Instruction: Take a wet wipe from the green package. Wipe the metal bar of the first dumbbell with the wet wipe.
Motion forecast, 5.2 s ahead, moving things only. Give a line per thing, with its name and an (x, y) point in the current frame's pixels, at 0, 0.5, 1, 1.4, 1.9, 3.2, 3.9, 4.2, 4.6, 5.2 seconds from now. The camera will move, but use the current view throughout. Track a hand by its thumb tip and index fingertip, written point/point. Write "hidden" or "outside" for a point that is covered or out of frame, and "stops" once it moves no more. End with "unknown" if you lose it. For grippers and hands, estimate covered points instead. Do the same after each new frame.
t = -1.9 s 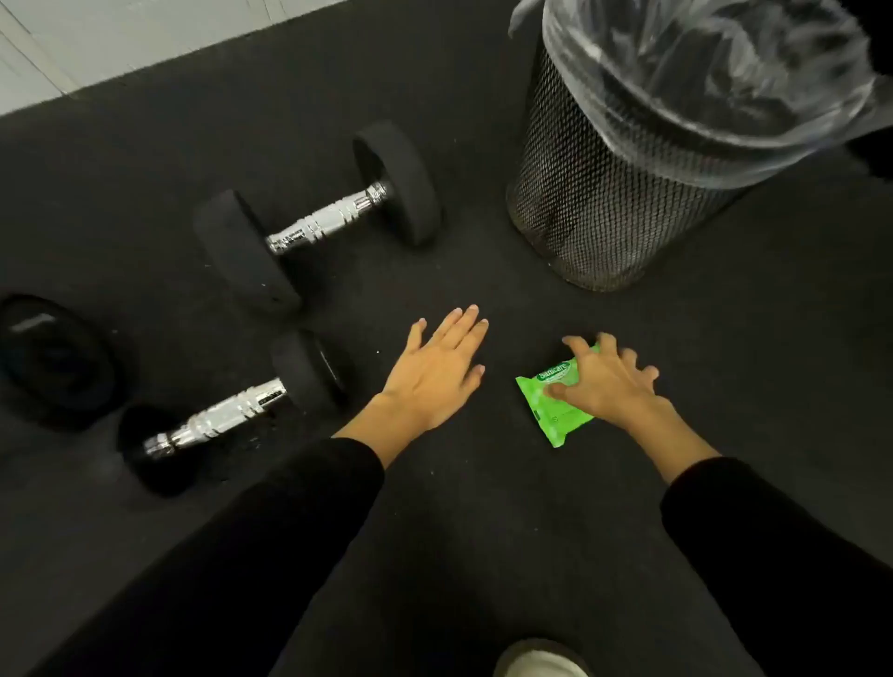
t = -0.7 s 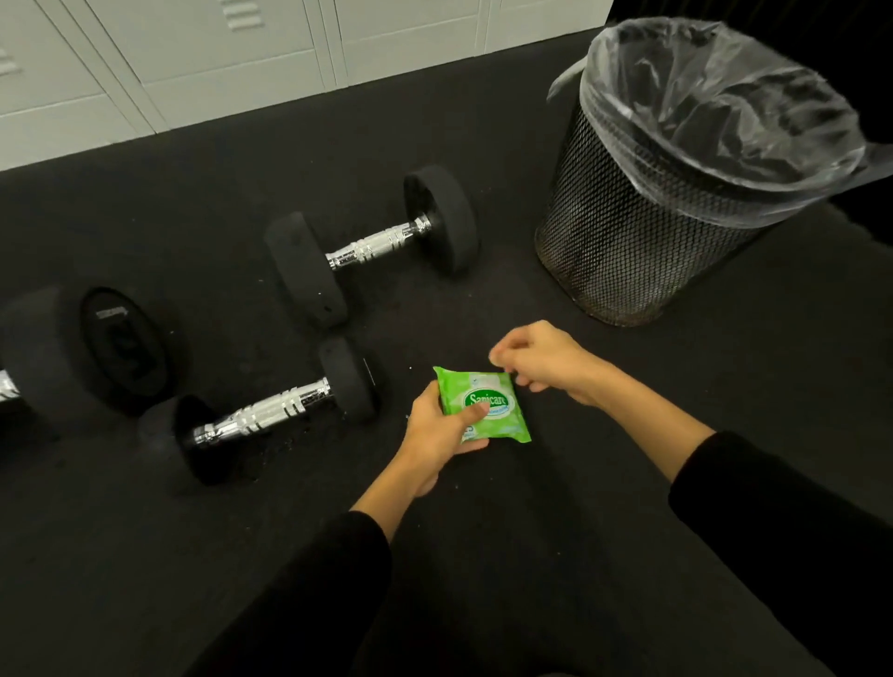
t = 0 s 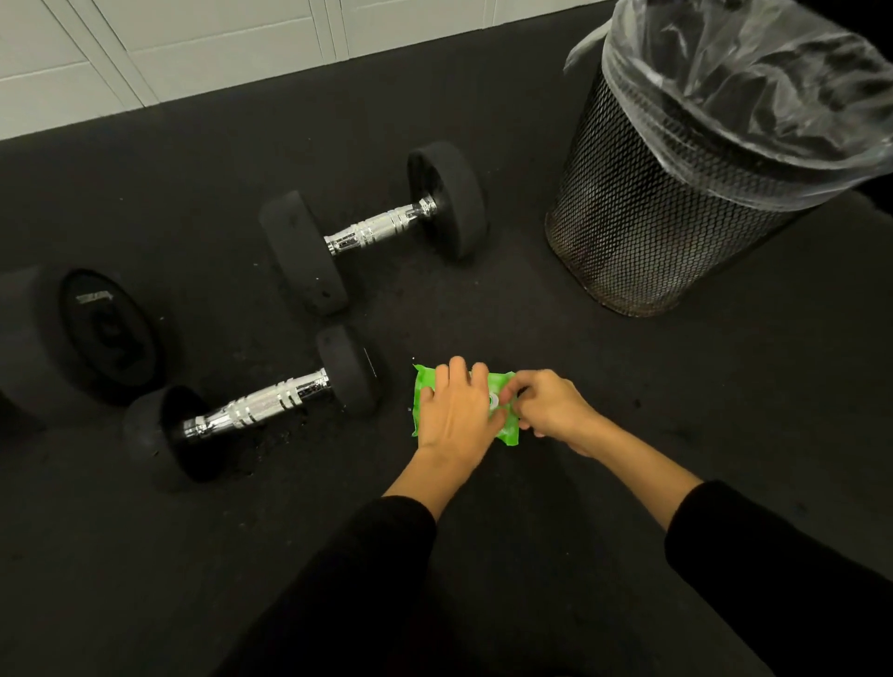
green wet wipe package: (467, 403) (460, 405) (467, 408) (457, 413) (461, 411) (524, 388) (504, 395) (504, 395) (504, 395) hidden
white wet wipe: hidden hidden hidden hidden hidden (528, 344) (340, 146) (55, 51) outside outside
left hand: (502, 402)/(479, 369) (470, 396)/(455, 392) (434, 387)/(422, 390) (423, 420)/(433, 406) (464, 439)/(448, 385) (503, 417)/(486, 375) (238, 47)/(309, 124) outside/(50, 37) outside outside
right hand: (522, 408)/(499, 400) (508, 399)/(497, 390) (510, 400)/(502, 387) (470, 393)/(459, 390) (456, 400)/(457, 394) (541, 322)/(538, 323) (336, 99)/(324, 91) outside outside outside

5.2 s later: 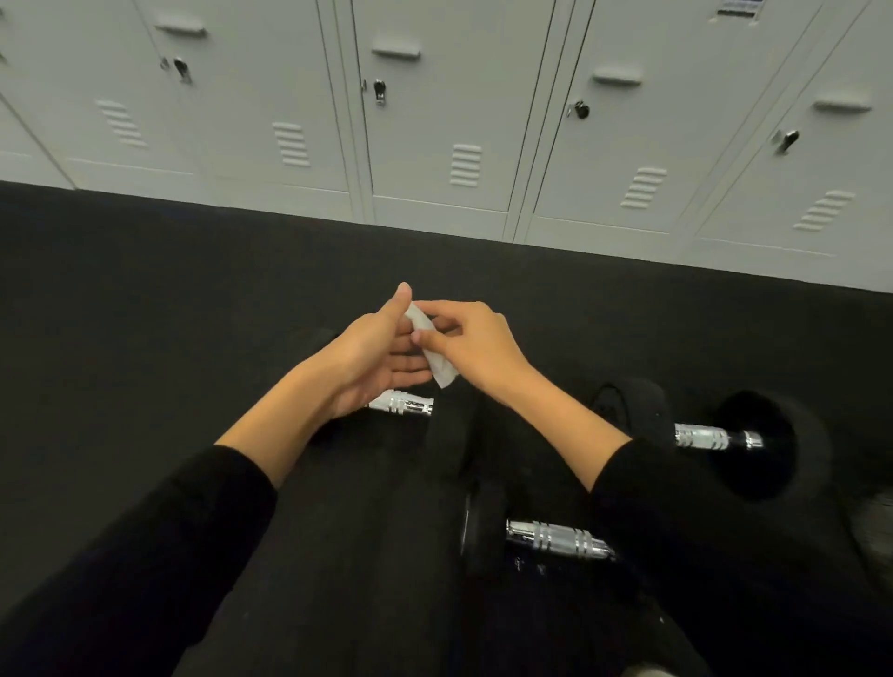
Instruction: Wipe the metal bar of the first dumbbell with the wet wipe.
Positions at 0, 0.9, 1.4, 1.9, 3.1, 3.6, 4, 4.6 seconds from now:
white wet wipe: (433, 346) (357, 380) (355, 382) (362, 384) (337, 381) (334, 389) (344, 378) (352, 400)
left hand: (415, 288)/(449, 327) (314, 358)/(302, 330) (309, 361)/(298, 333) stops
right hand: (414, 331)/(406, 301) (366, 369)/(359, 370) (364, 371)/(357, 373) (363, 374)/(358, 375) (349, 383)/(342, 373) (343, 393)/(341, 372) (351, 374)/(352, 382) (348, 381)/(349, 396)

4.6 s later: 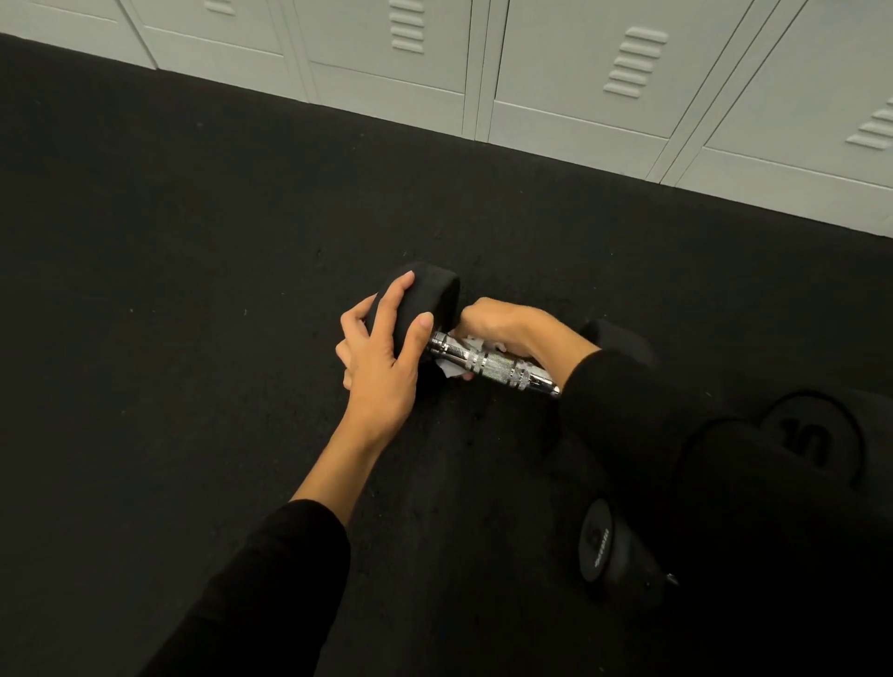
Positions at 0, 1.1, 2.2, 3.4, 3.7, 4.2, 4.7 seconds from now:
white wet wipe: (458, 360) (455, 334) (458, 325) (449, 324) (431, 417) (499, 366) (498, 309)
left hand: (426, 311)/(413, 272) (425, 312)/(411, 273) (425, 313)/(411, 274) (422, 316)/(408, 276) (425, 314)/(412, 275) (485, 334)/(495, 351) (511, 292)/(512, 304)
right hand: (456, 335)/(453, 354) (459, 325)/(454, 329) (465, 330)/(465, 333) (450, 348)/(454, 326) (451, 435)/(444, 379) (518, 370)/(502, 351) (594, 302)/(598, 282)

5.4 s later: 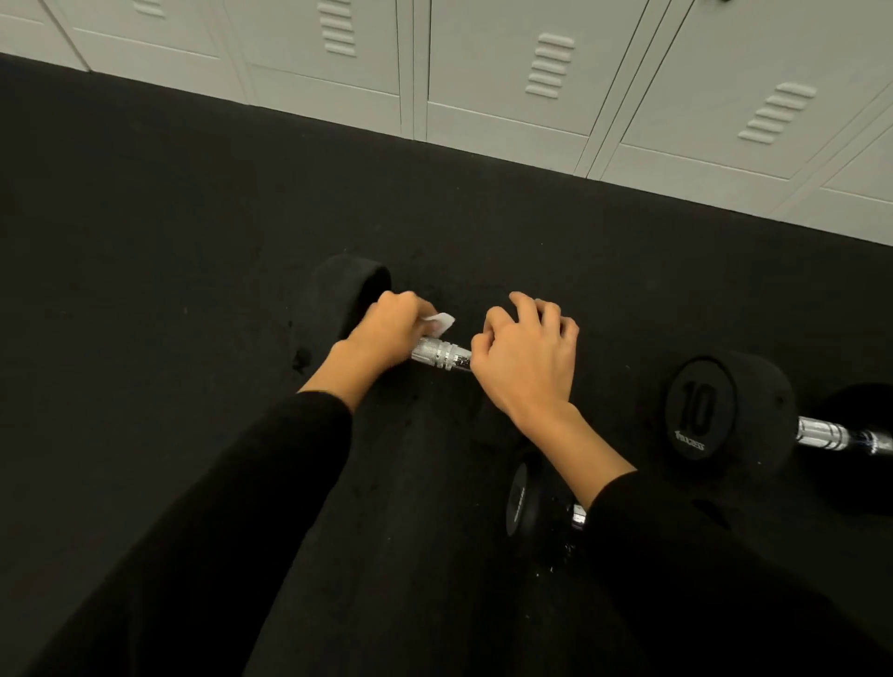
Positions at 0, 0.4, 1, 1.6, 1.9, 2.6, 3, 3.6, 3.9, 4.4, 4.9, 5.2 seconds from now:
white wet wipe: (437, 325) (437, 331) (458, 336) (461, 347) (458, 336) (438, 343) (427, 400) (441, 382) (438, 376) (435, 368) (430, 381) (440, 374)
left hand: (438, 321)/(434, 329) (432, 321)/(435, 327) (457, 328)/(456, 330) (451, 347)/(458, 336) (455, 333)/(460, 329) (444, 363)/(458, 336) (413, 379)/(419, 377) (437, 393)/(439, 357) (433, 390)/(436, 350) (422, 374)/(436, 363) (420, 389)/(431, 372) (427, 383)/(437, 363)

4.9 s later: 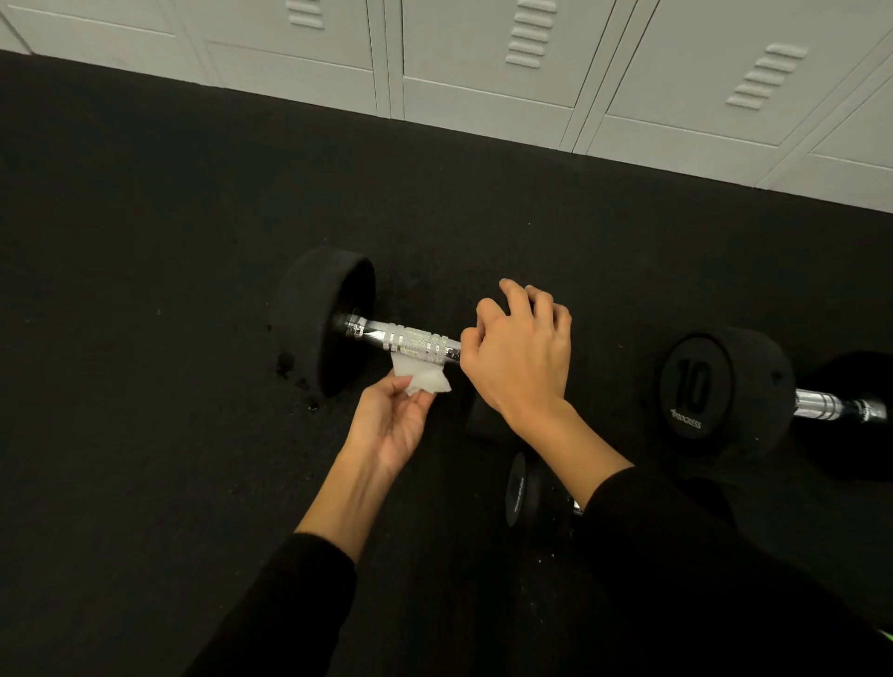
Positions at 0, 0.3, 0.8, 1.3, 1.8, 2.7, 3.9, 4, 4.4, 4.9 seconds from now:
white wet wipe: (421, 373) (432, 366) (431, 309) (439, 346) (448, 338) (445, 339) (429, 377) (433, 374) (424, 387) (424, 378)
left hand: (412, 382)/(422, 364) (419, 375)/(428, 354) (408, 342)/(430, 297) (416, 346)/(442, 327) (436, 339)/(446, 335) (413, 356)/(441, 316) (427, 380)/(434, 355) (429, 377)/(437, 354) (428, 391)/(437, 371) (423, 384)/(437, 368)
right hand: (480, 328)/(487, 318) (479, 332)/(486, 325) (477, 333)/(486, 325) (477, 333)/(484, 326) (477, 335)/(485, 328) (481, 322)/(489, 319) (478, 336)/(485, 331) (478, 338)/(485, 333) (477, 346)/(482, 340) (476, 352)/(483, 344)

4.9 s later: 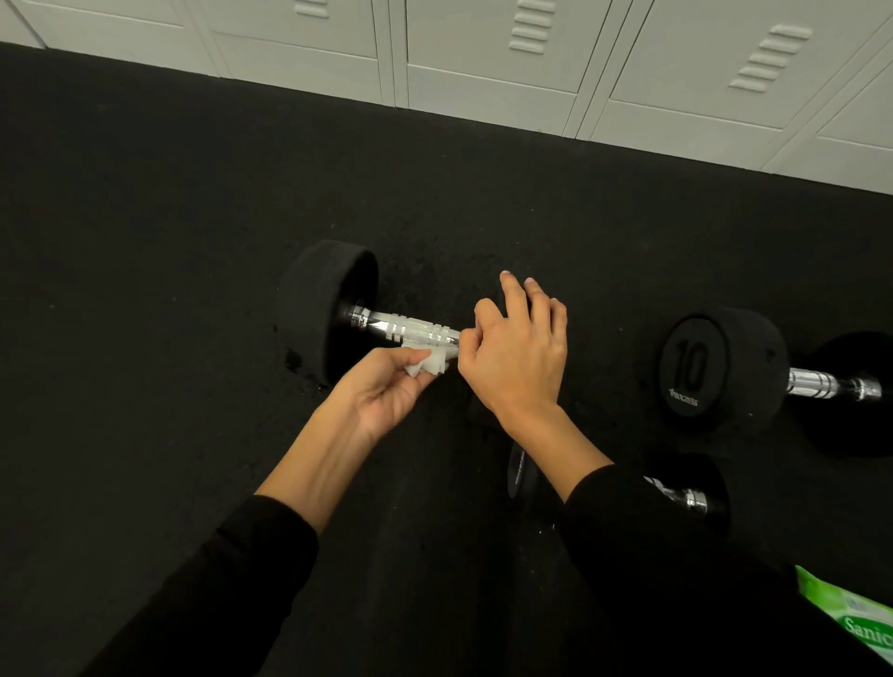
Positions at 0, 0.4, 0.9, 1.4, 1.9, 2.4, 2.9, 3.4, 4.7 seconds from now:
white wet wipe: (428, 357) (418, 303) (450, 327) (414, 311) (396, 323) (433, 314) (448, 320) (440, 328) (445, 351)
left hand: (427, 362)/(441, 348) (406, 330)/(414, 282) (448, 347)/(449, 317) (397, 328)/(406, 304) (384, 347)/(399, 304) (445, 328)/(449, 319) (450, 298)/(459, 304) (452, 309)/(460, 314) (458, 330)/(480, 324)
right hand: (478, 331)/(486, 325) (478, 329)/(485, 323) (480, 324)/(485, 318) (479, 326)/(484, 322) (481, 318)/(486, 315) (496, 300)/(492, 285) (508, 280)/(500, 264) (505, 292)/(496, 275) (506, 292)/(500, 272)

